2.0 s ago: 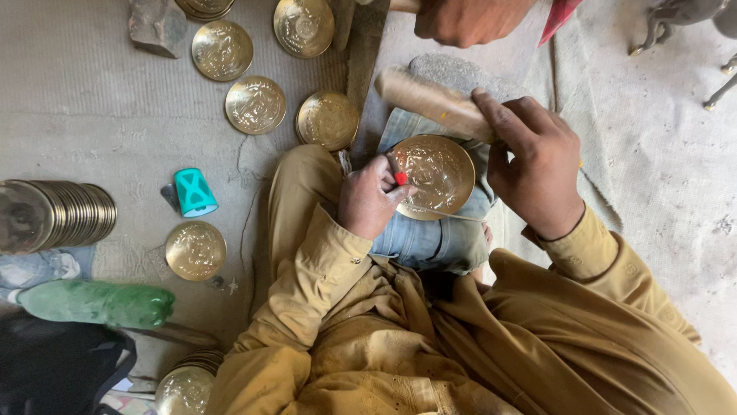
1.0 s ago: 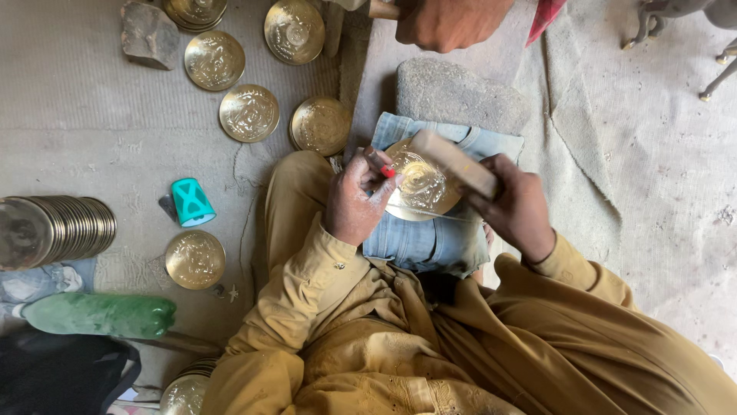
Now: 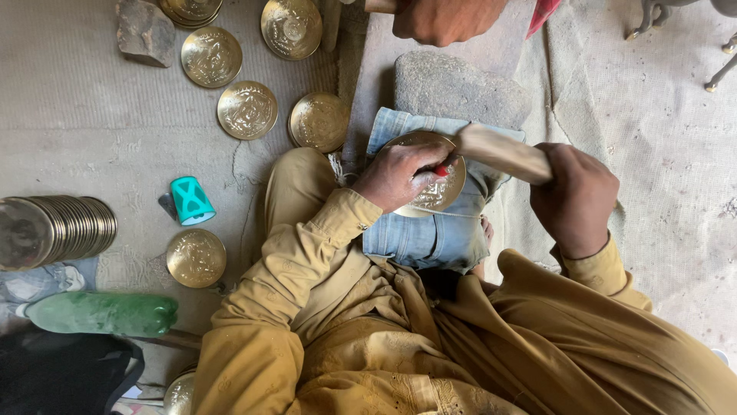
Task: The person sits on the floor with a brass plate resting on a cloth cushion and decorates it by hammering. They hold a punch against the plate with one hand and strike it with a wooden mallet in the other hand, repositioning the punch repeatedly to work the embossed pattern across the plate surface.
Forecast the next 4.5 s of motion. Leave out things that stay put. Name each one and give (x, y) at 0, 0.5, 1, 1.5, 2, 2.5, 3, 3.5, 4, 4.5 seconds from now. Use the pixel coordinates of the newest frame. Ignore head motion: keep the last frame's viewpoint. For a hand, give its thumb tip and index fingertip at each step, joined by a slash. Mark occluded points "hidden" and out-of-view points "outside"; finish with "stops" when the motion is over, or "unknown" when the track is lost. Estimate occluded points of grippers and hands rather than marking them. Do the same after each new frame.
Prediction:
wooden mallet with yellow grip: (527, 163) (536, 172) (561, 173) (533, 179) (532, 185) (568, 190) (539, 195) (519, 197) (549, 206) (549, 211)
metal punch with red band: (441, 169) (448, 171) (450, 173) (453, 176) (454, 180) (453, 182) (453, 185) (451, 190) (449, 193) (446, 195)
left hand: (444, 173)/(452, 149) (447, 180)/(455, 153) (446, 184)/(461, 157) (447, 184)/(456, 167) (448, 190)/(465, 167) (450, 199)/(472, 167) (447, 201)/(470, 173) (441, 205)/(465, 181) (444, 208)/(470, 187) (436, 206)/(458, 189)
right hand: (528, 161)/(537, 158) (544, 172)/(543, 166) (531, 177)/(543, 176) (527, 184)/(534, 178) (529, 191)/(535, 186) (527, 191)/(536, 197) (522, 200)/(526, 197) (515, 204)/(519, 197) (514, 201)/(527, 217) (522, 198)/(532, 204)

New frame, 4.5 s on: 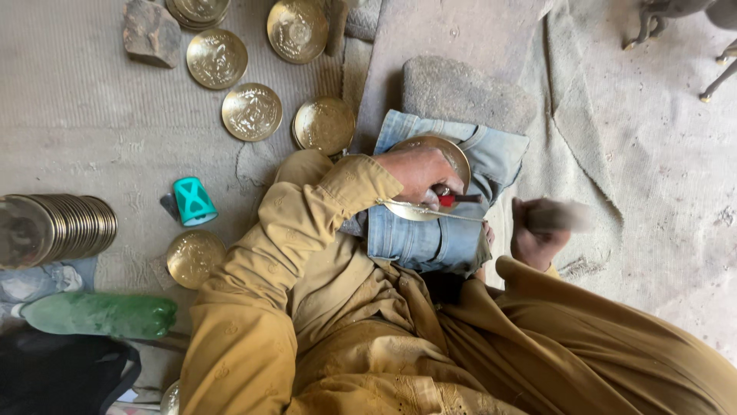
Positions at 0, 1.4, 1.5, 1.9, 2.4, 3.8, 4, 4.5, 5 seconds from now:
wooden mallet with yellow grip: (549, 217) (539, 133) (517, 142) (508, 135) (503, 142) (493, 134) (490, 134) (479, 109) (477, 145)
metal punch with red band: (448, 199) (425, 160) (423, 160) (422, 159) (421, 160) (410, 168) (410, 169) (409, 173) (405, 173)
left hand: (437, 211)/(459, 194) (429, 168)/(431, 138) (431, 168)/(431, 132) (427, 171)/(428, 133) (425, 172)/(424, 146) (419, 179)/(407, 164) (419, 180)/(406, 168) (422, 182)/(410, 169) (417, 184)/(404, 173)
right hand: (522, 204)/(532, 210) (533, 157)/(546, 125) (533, 150)/(529, 127) (537, 145)/(528, 121) (532, 150)/(509, 130) (506, 126)/(487, 118) (511, 125)/(482, 118) (520, 121)/(494, 89) (509, 152)/(470, 126)

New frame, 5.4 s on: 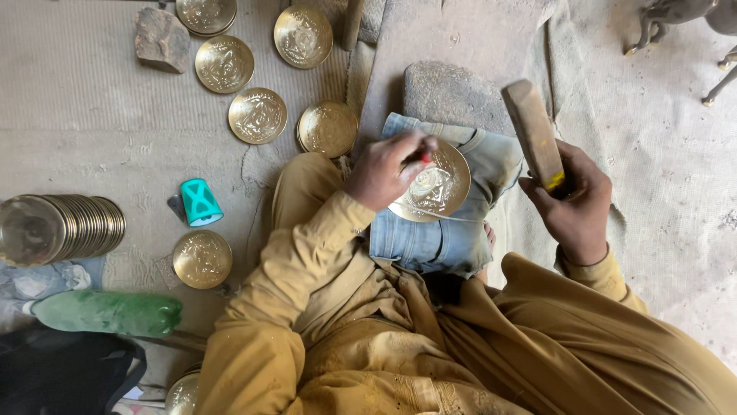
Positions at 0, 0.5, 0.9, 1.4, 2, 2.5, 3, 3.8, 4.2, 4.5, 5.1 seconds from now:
wooden mallet with yellow grip: (539, 148) (555, 173) (555, 177) (540, 164) (551, 158) (514, 149) (556, 132) (534, 119) (508, 123) (499, 126) (528, 121)
metal punch with red band: (425, 157) (445, 160) (446, 160) (444, 157) (437, 153) (433, 153) (432, 151) (425, 151) (420, 150) (416, 150) (378, 156)
left hand: (429, 159)/(430, 145) (441, 169)/(471, 145) (442, 157)/(467, 143) (439, 165)/(461, 140) (437, 162)/(450, 135) (432, 164)/(436, 139) (435, 164)/(436, 137) (431, 163)/(431, 134) (427, 160)/(419, 146) (424, 160)/(416, 147) (389, 161)/(378, 152)
right hand: (523, 182)/(542, 146) (541, 186)/(569, 160) (543, 188)/(548, 179) (528, 182)/(551, 157) (534, 173)/(552, 156) (535, 165)/(530, 137) (538, 152)/(552, 143) (543, 132)/(544, 97) (535, 125)/(519, 101) (528, 133)/(495, 111) (556, 136)/(546, 99)

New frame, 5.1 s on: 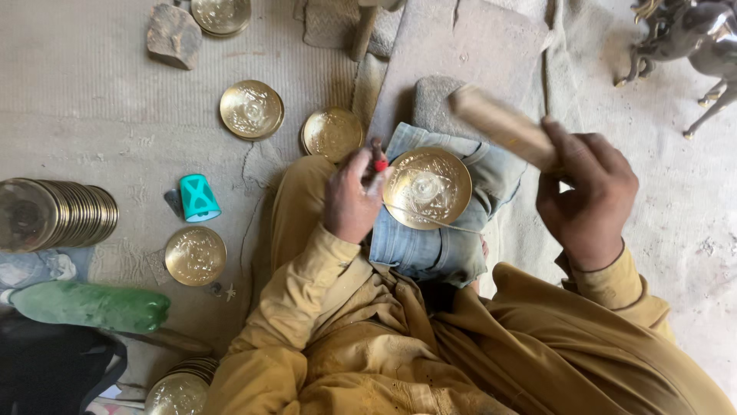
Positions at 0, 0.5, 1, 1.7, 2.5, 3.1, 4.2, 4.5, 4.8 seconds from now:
wooden mallet with yellow grip: (527, 139) (534, 162) (542, 165) (525, 172) (512, 156) (508, 150) (514, 137) (507, 127) (497, 139)
metal punch with red band: (380, 164) (428, 156) (434, 160) (441, 165) (433, 163) (430, 162) (426, 163) (424, 163) (419, 164)
left hand: (390, 169)/(380, 159) (433, 158)/(434, 143) (437, 173)/(445, 140) (439, 174)/(453, 149) (438, 174)/(441, 144) (434, 173)/(435, 148) (432, 173)/(430, 151) (431, 174)/(425, 155) (428, 174)/(417, 158)
right hand: (553, 155)/(546, 120) (520, 190)/(540, 156) (523, 190)/(548, 157) (533, 185)/(544, 160) (540, 169)/(532, 145) (534, 156)/(520, 135) (542, 142)/(525, 120) (533, 139)/(515, 109) (525, 144)/(495, 117)

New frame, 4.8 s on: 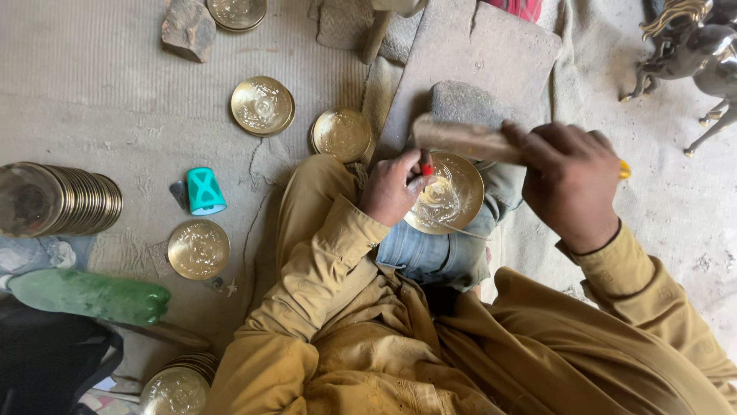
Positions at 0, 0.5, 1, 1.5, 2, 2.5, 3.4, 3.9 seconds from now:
wooden mallet with yellow grip: (507, 146) (502, 124) (488, 151) (492, 161) (537, 167) (534, 171) (541, 168) (526, 176)
metal punch with red band: (426, 168) (423, 170) (415, 174) (396, 177) (397, 178) (426, 164) (439, 167) (441, 166)
left hand: (435, 178)/(424, 162) (430, 181)/(420, 168) (429, 183)/(412, 176) (414, 182)/(400, 175) (392, 184)/(397, 171) (432, 173)/(434, 151) (442, 172)/(454, 147) (443, 176)/(455, 145)
right hand: (535, 153)/(507, 125) (529, 139)/(513, 101) (502, 155)/(470, 131) (517, 160)/(492, 136) (527, 194)/(547, 160) (518, 204)/(536, 168) (527, 193)/(549, 165) (534, 193)/(545, 166)

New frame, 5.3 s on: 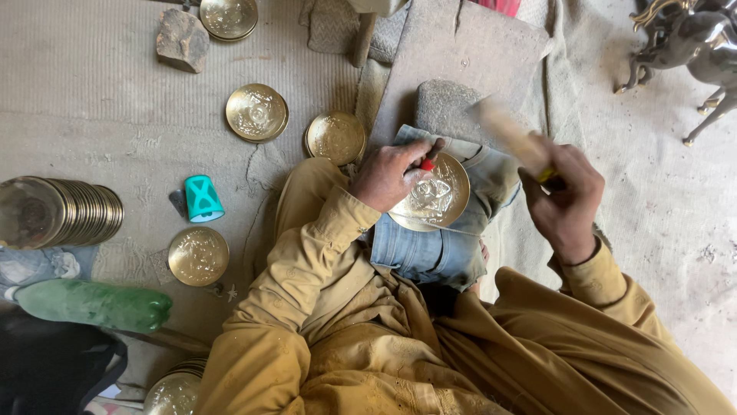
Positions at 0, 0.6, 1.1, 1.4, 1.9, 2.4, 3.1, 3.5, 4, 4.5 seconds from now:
wooden mallet with yellow grip: (526, 150) (514, 140) (500, 137) (504, 139) (483, 126) (484, 143) (458, 141) (534, 134) (465, 180) (518, 141)
metal punch with red band: (427, 164) (421, 165) (419, 165) (415, 166) (414, 170) (411, 173) (400, 179) (385, 166) (395, 170) (426, 165)
left hand: (432, 174)/(438, 139) (428, 176)/(425, 147) (425, 175)/(417, 159) (424, 176)/(415, 159) (423, 179)/(413, 160) (424, 181)/(408, 172) (417, 187)/(400, 183) (399, 174)/(385, 156) (410, 178)/(400, 159) (439, 170)/(423, 154)
right hand: (522, 168)/(533, 134) (520, 153)/(523, 119) (529, 153)/(506, 121) (528, 144)/(500, 119) (511, 133)/(498, 109) (504, 151)/(468, 126) (476, 144)/(452, 109) (502, 174)/(509, 150) (462, 194)/(471, 176) (510, 187)/(528, 147)

